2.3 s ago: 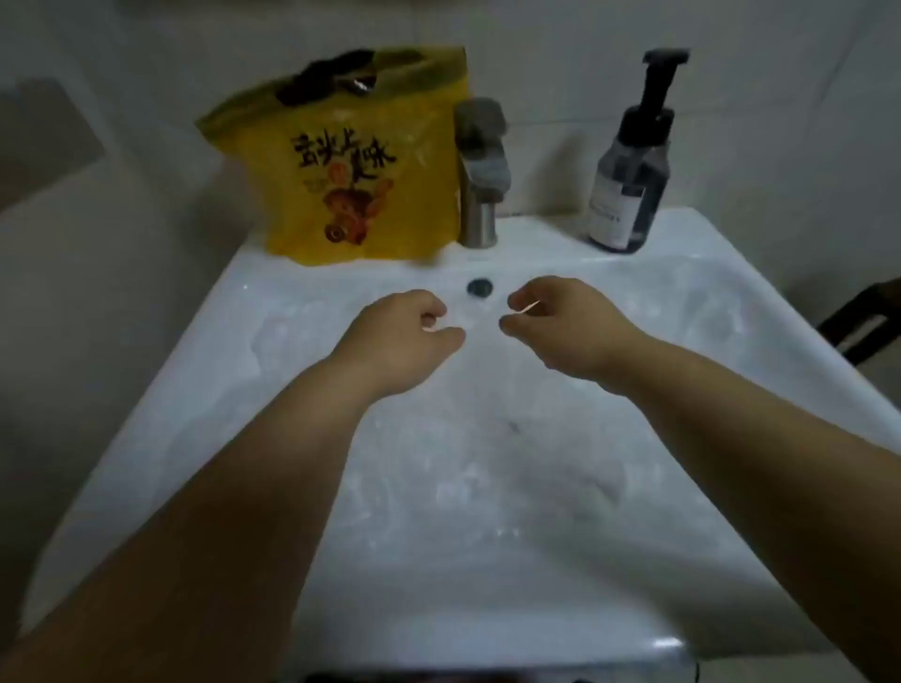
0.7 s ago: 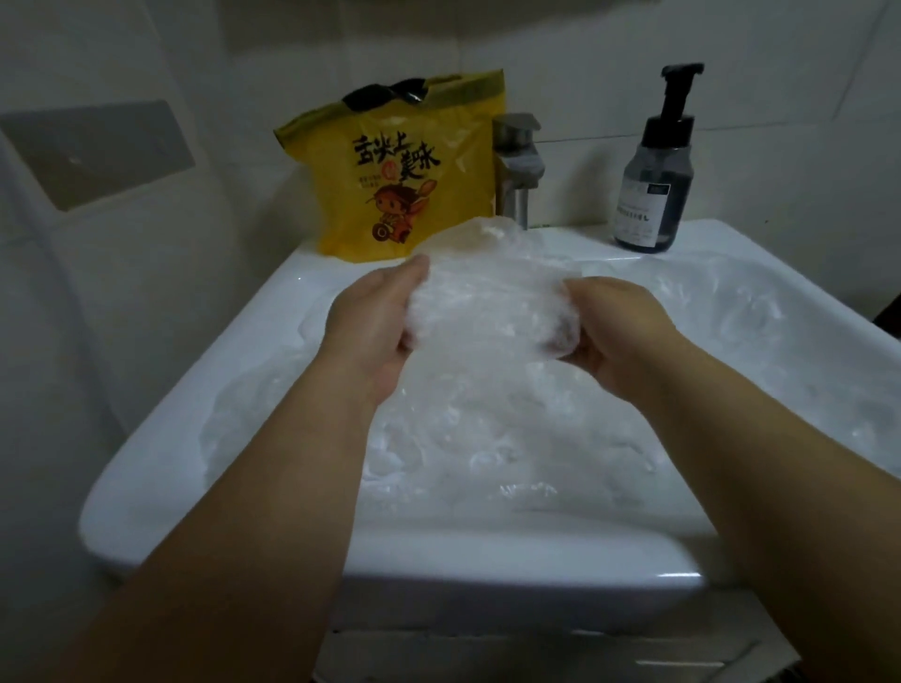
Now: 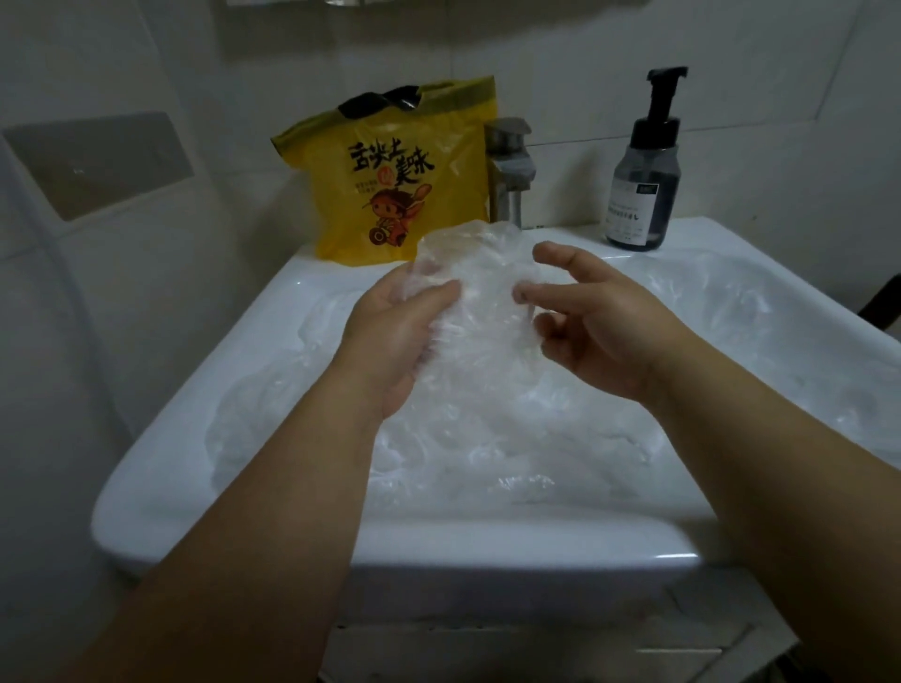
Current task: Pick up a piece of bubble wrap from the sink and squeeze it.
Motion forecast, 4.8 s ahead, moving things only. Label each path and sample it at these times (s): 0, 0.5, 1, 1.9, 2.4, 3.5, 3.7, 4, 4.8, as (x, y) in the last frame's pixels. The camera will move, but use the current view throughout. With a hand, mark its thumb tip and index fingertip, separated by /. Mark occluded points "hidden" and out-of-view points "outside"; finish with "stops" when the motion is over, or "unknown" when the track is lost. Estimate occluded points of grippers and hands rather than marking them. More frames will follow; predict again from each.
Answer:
clear plastic bubble wrap piece: (479, 303) (481, 297) (465, 333) (482, 331) (481, 330) (556, 335) (551, 331) (527, 332) (484, 307)
left hand: (461, 281)/(453, 259) (471, 250)/(456, 250) (468, 326)/(472, 285) (461, 291)/(431, 203) (459, 278)/(454, 266) (467, 316)/(445, 261) (511, 302)/(531, 299) (535, 342)/(522, 306) (431, 265)/(398, 225)
right hand: (514, 296)/(520, 253) (512, 336)/(519, 238) (487, 293)/(502, 268) (512, 305)/(508, 239) (504, 308)/(521, 269) (576, 255)/(578, 269) (560, 250)/(550, 269) (552, 255)/(513, 258) (544, 261)/(543, 228)

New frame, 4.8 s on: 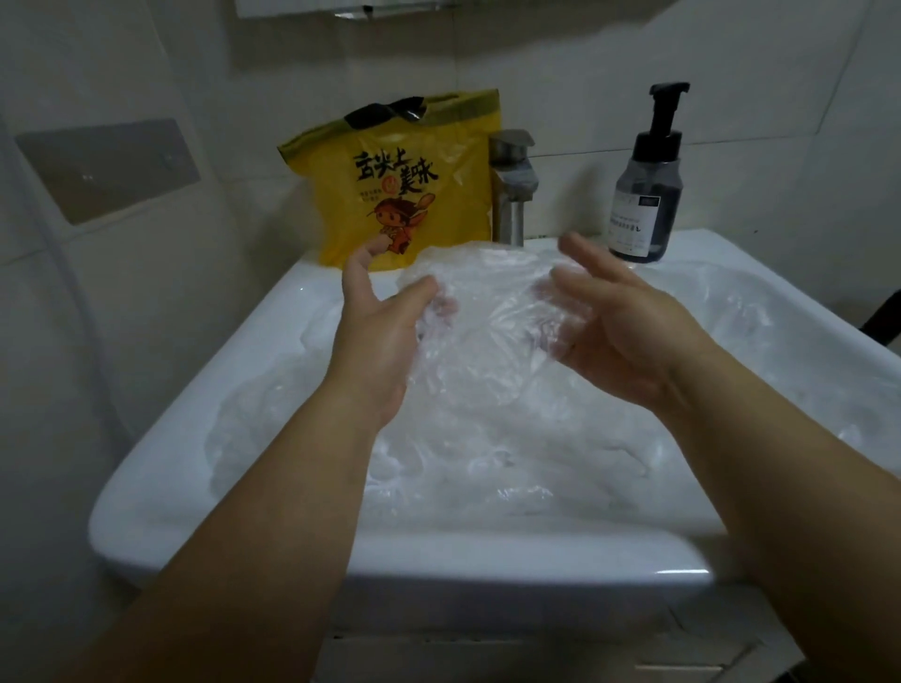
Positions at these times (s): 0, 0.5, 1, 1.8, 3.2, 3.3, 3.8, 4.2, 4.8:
clear plastic bubble wrap piece: (486, 317) (489, 319) (489, 303) (476, 317) (439, 321) (444, 326) (487, 336) (494, 353) (483, 310)
left hand: (433, 274)/(401, 234) (450, 328)/(430, 278) (424, 272)/(417, 271) (441, 320)/(438, 315) (420, 298)/(419, 300) (423, 301)/(424, 301) (469, 361)/(498, 317) (519, 353)/(501, 314) (474, 310)/(473, 302)
right hand: (545, 272)/(545, 239) (535, 340)/(535, 291) (560, 275)/(556, 281) (517, 326)/(513, 294) (521, 346)/(485, 253) (490, 365)/(463, 275) (461, 330)/(494, 317) (464, 348)/(509, 295) (503, 312)/(485, 300)

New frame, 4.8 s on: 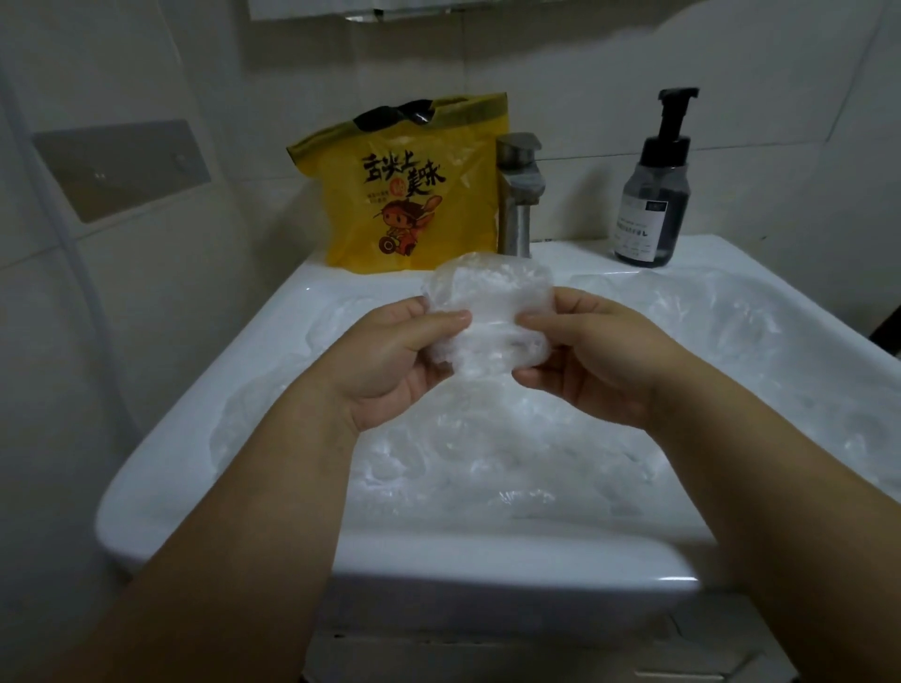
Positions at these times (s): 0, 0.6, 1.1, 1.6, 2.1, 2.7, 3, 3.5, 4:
clear plastic bubble wrap piece: (487, 313) (506, 348) (496, 334) (496, 314) (478, 296) (468, 323) (495, 328) (503, 333) (504, 343)
left hand: (478, 313)/(478, 305) (447, 307)/(489, 336) (487, 351)/(489, 311) (476, 308)/(477, 302) (467, 267)/(456, 265) (458, 271)/(474, 298) (467, 309)/(472, 320) (465, 339)/(481, 324) (483, 337)/(483, 337)
right hand: (508, 316)/(490, 303) (544, 267)/(523, 317) (518, 351)/(509, 298) (520, 310)/(517, 316) (503, 316)/(496, 343) (489, 338)/(477, 357) (517, 322)/(506, 336) (538, 325)/(522, 316) (532, 331)/(517, 330)

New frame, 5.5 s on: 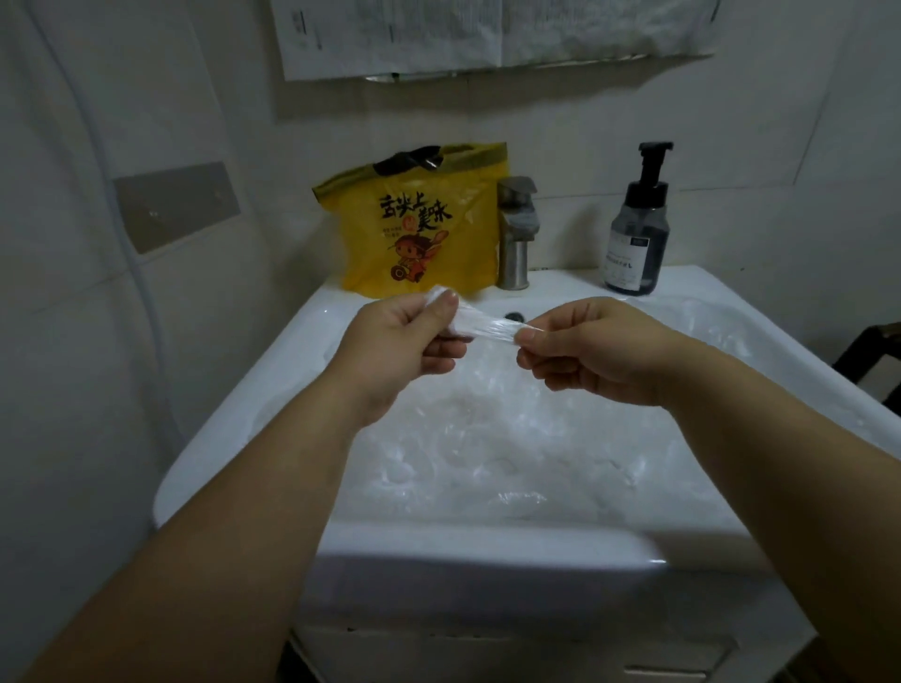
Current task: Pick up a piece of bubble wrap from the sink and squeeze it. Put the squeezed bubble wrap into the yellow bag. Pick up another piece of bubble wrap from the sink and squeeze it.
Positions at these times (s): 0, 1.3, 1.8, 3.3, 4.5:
left hand: (450, 294)/(468, 313) (398, 108)/(399, 101) (503, 420)/(479, 363) (486, 299)/(486, 304) (516, 314)/(518, 300)
right hand: (511, 338)/(503, 347) (469, 157)/(464, 161) (514, 322)/(511, 323) (550, 308)/(540, 319) (541, 291)/(529, 268)

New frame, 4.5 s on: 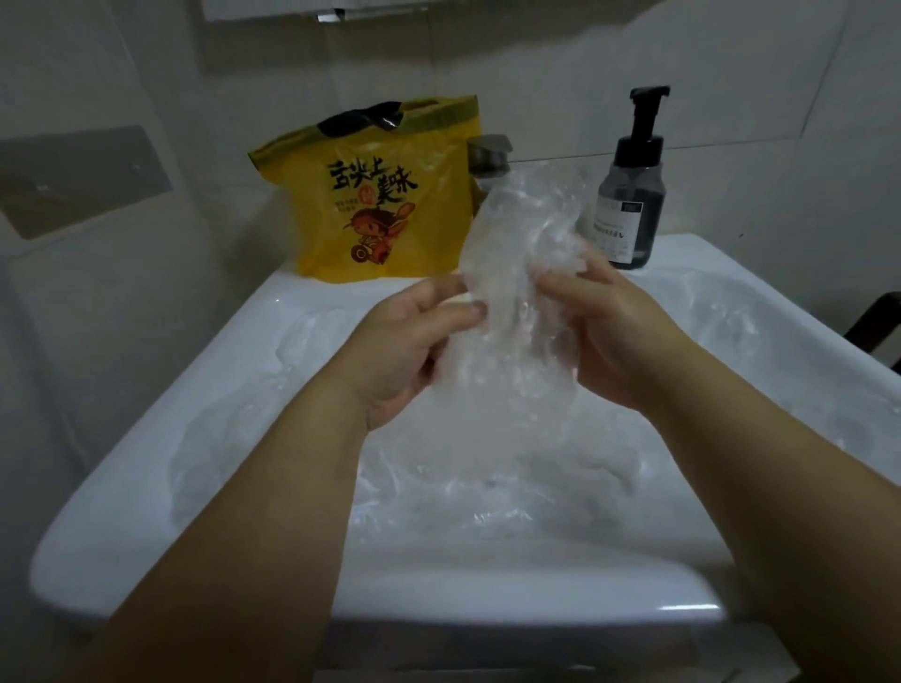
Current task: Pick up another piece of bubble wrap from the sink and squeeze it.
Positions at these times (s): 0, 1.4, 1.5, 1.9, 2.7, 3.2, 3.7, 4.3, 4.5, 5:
clear plastic bubble wrap piece: (510, 303) (483, 313) (481, 322) (490, 358) (496, 316) (488, 316) (500, 293) (508, 341) (522, 327) (526, 261)
left hand: (489, 301)/(493, 283) (391, 266)/(409, 274) (412, 276)/(437, 286) (442, 288)/(446, 320) (404, 284)/(376, 249) (435, 312)/(415, 280) (410, 270)/(416, 260) (473, 317)/(426, 267) (494, 383)/(475, 368) (502, 327)/(496, 319)
right hand: (518, 271)/(504, 243) (551, 240)/(526, 258) (541, 247)/(512, 261) (503, 339)/(492, 271) (549, 282)/(564, 234) (537, 326)/(532, 271) (575, 263)/(575, 252) (545, 283)/(542, 276) (562, 252)/(553, 245) (529, 270)/(512, 269)

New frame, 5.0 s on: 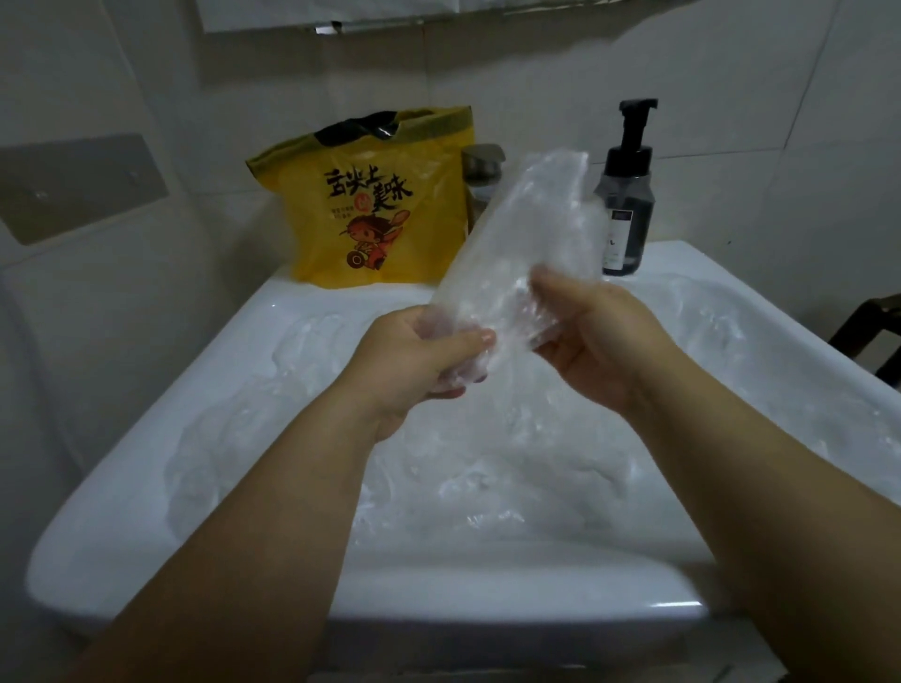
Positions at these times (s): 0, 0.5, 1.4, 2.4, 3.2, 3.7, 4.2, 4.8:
clear plastic bubble wrap piece: (518, 268) (501, 259) (494, 319) (459, 311) (487, 343) (471, 319) (487, 334) (486, 320)
left hand: (495, 332)/(489, 324) (506, 351)/(506, 345) (490, 332)/(493, 326) (431, 327)/(439, 297) (493, 301)/(505, 299) (440, 291)/(448, 283) (483, 337)/(480, 334) (463, 327)/(472, 322)
right hand: (521, 276)/(504, 275) (476, 304)/(444, 327) (519, 258)/(458, 294) (457, 333)/(449, 331) (475, 352)/(485, 303) (465, 326)/(462, 334) (490, 331)/(473, 324) (505, 332)/(486, 320)

